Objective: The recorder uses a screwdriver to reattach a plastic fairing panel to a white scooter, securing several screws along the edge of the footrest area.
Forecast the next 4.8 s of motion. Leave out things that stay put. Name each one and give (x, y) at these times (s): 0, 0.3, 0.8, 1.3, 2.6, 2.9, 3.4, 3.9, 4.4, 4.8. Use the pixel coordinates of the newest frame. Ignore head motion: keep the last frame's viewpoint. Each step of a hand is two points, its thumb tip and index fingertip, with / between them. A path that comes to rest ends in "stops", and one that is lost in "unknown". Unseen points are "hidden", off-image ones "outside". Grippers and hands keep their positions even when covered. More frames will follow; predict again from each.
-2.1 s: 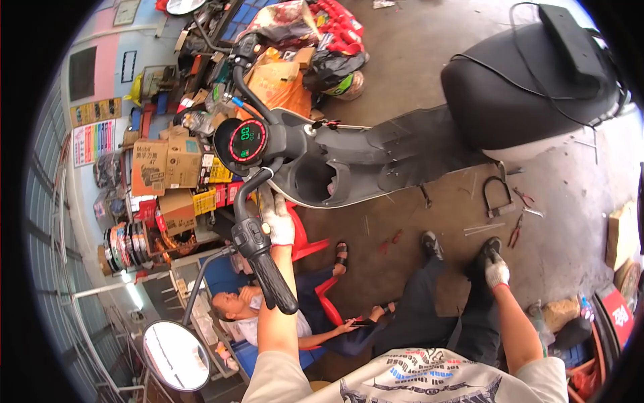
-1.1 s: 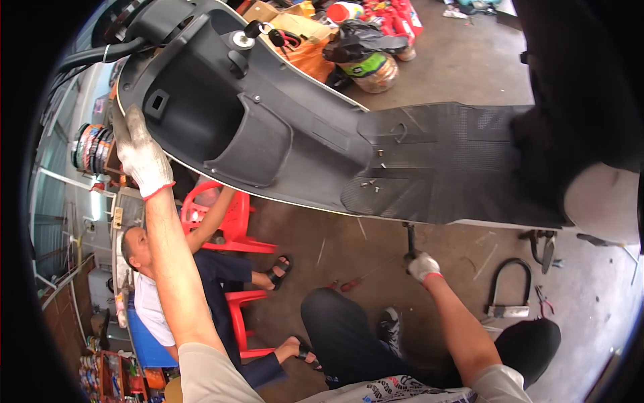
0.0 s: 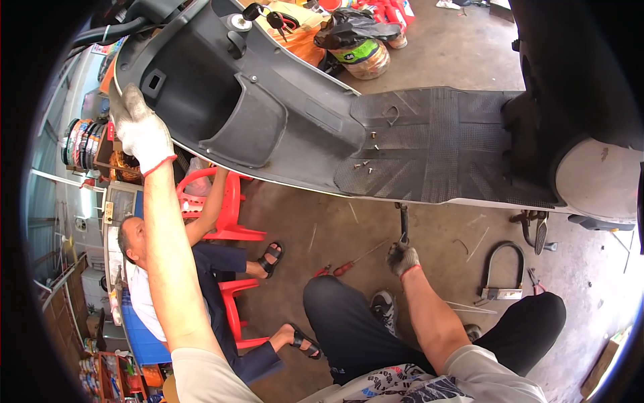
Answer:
red-handled screwdriver: (353, 263) (353, 263) (353, 263) (353, 263) (353, 263) (353, 263) (420, 261) (450, 247) (437, 246) (472, 214)
black side kickstand: (404, 225) (406, 225) (411, 225) (437, 217) (464, 215) stops
left hand: (132, 84)/(114, 82) (133, 84)/(114, 81) (132, 86)/(115, 83) (134, 83)/(115, 84) (128, 96)/(113, 82) (145, 96)/(119, 83) (152, 89)/(125, 88) (140, 77)/(123, 81) (147, 82)/(125, 83) (146, 86)/(124, 89)
right hand: (400, 243)/(398, 244) (401, 242)/(399, 243) (405, 246)/(405, 244) (451, 232)/(447, 233) (377, 247)/(382, 243) (392, 251)/(394, 252) (425, 267)/(424, 264) (451, 252)/(451, 247) (437, 275)/(438, 268) (459, 261)/(465, 240)

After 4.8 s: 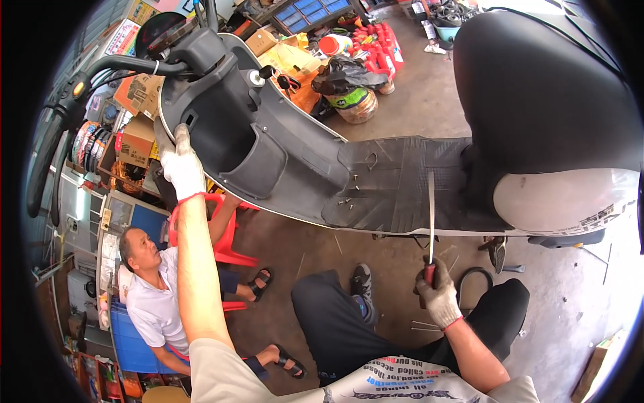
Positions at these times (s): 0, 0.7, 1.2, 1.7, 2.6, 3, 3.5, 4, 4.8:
red-handled screwdriver: (432, 242) (432, 228) (427, 241) (383, 233) (364, 224) (339, 188) (273, 121) (253, 108) (221, 49)
small silver screw: (356, 187) (356, 187) (341, 182) (318, 175) (281, 173) (231, 139) (174, 90) (159, 92) (133, 94)
left hand: (182, 123)/(159, 117) (336, 179)/(338, 173) (355, 186)/(353, 184) (309, 176)/(316, 173) (280, 175)/(286, 173) (195, 167)/(188, 159) (178, 117)/(163, 110) (180, 121)/(166, 107) (180, 119)/(160, 106)
right hand: (420, 280)/(426, 263) (435, 282)/(451, 248) (433, 294)/(443, 268) (423, 286)/(422, 258) (416, 274)/(421, 249) (407, 239)/(410, 211) (347, 153)/(336, 113) (315, 127)/(302, 89) outside

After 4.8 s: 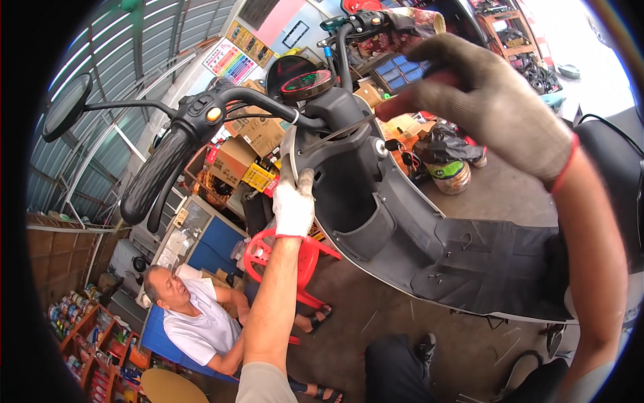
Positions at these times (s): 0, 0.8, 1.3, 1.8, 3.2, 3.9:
red-handled screwdriver: (367, 118) (372, 131) (374, 128) (385, 132) (387, 131) (420, 155)
small silver screw: (302, 153) (302, 154) (302, 154) (308, 152) (309, 150) (323, 156)
left hand: (309, 169)/(288, 149) (306, 169)/(288, 148) (307, 168)/(290, 153) (311, 164)/(293, 150) (314, 165)/(296, 152) (336, 206)/(312, 183)
right hand: (432, 91)/(419, 64) (400, 81)/(407, 70) (417, 69)/(419, 66) (456, 69)/(434, 115) (458, 122)/(450, 118) (478, 159)/(468, 119)

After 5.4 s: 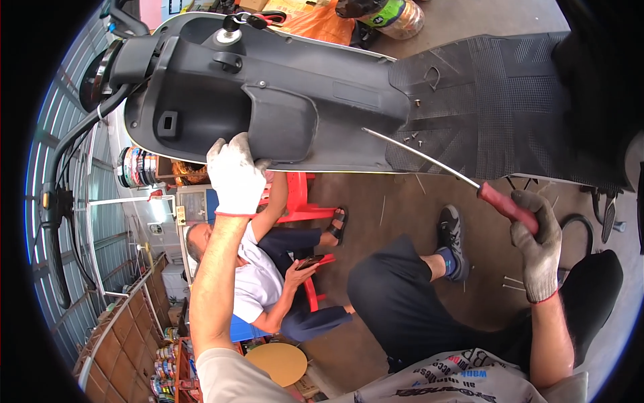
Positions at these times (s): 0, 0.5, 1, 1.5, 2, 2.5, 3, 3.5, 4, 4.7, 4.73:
red-handled screwdriver: (463, 177) (477, 167) (513, 150) (506, 157) (458, 195) (445, 210) (442, 212) (446, 202) (472, 179) (477, 170) (479, 170)
small silver screw: (420, 143) (420, 143) (415, 142) (410, 142) (348, 170) (350, 171) (348, 172) (352, 165) (359, 135) (373, 87) (375, 87)
left hand: (264, 160)/(247, 134) (266, 155)/(248, 120) (413, 149)/(414, 140) (410, 151)/(407, 146) (343, 174)/(349, 169) (338, 169)/(347, 169) (338, 170)/(347, 169) (346, 161)/(356, 160) (349, 142)/(363, 135) (353, 139)/(372, 132) (355, 139)/(372, 131)
right hand: (518, 229)/(518, 199) (526, 222)/(529, 194) (552, 211)/(558, 187) (548, 220)/(552, 193) (516, 244)/(514, 216) (504, 253)/(504, 226) (499, 256)/(499, 229) (504, 238)/(499, 222) (531, 256)/(520, 202) (535, 261)/(524, 203) (538, 263)/(526, 204)

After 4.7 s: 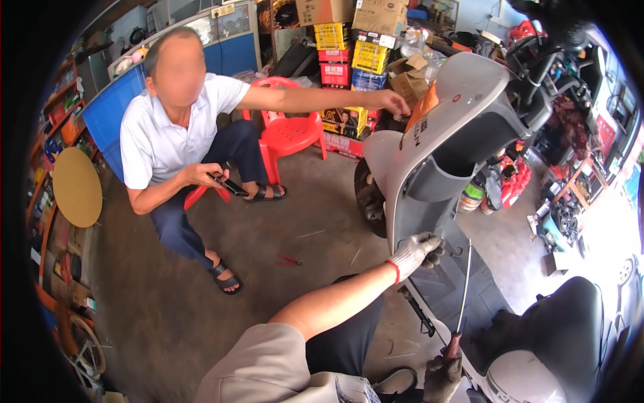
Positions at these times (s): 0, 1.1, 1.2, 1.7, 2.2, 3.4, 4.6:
red-handled screwdriver: (462, 312) (410, 293) (410, 289) (408, 281) (419, 272) (433, 255) (429, 248)
small silver screw: (470, 241) (408, 216) (408, 221) (411, 210) (430, 210) (446, 206) hidden
left hand: (439, 238)/(443, 245) (404, 171)/(402, 118) (402, 168)/(403, 118) (418, 172)/(446, 164) (409, 170)/(427, 158) (409, 166)/(426, 156) (395, 184)/(394, 154)
right hand: (460, 359)/(456, 339) (415, 340)/(422, 328) (414, 337)/(421, 324) (409, 328)/(418, 317) (412, 314)/(428, 305) (423, 291)/(440, 282) (432, 287)/(443, 276)

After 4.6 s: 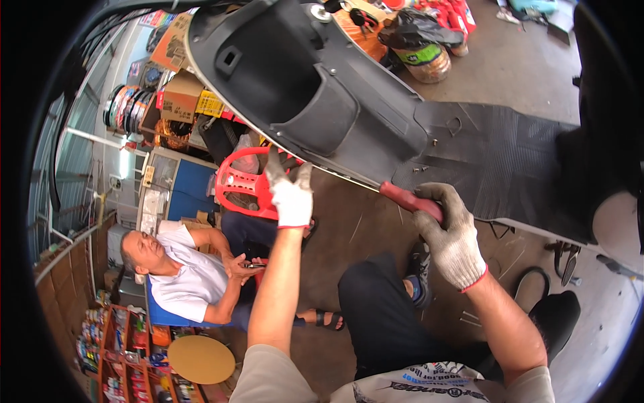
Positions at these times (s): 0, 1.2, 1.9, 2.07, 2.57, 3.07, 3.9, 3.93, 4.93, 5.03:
red-handled screwdriver: (370, 187) (375, 191) (372, 195) (375, 190) (366, 202) (370, 197) (368, 197) (367, 196) stops
left hand: (305, 162)/(277, 146) (324, 155)/(309, 146) (315, 160)/(309, 153) (316, 159)/(311, 153) (317, 161)/(307, 145) (316, 159)/(307, 142) stops
right hand: (418, 218)/(423, 193) (431, 218)/(427, 206) (419, 231)/(417, 214) (429, 219)/(424, 207) (411, 236)/(405, 220) (410, 243)/(417, 212) (408, 248)/(414, 209) (408, 246)/(414, 207) (413, 229)/(418, 208) (418, 222)/(413, 210)

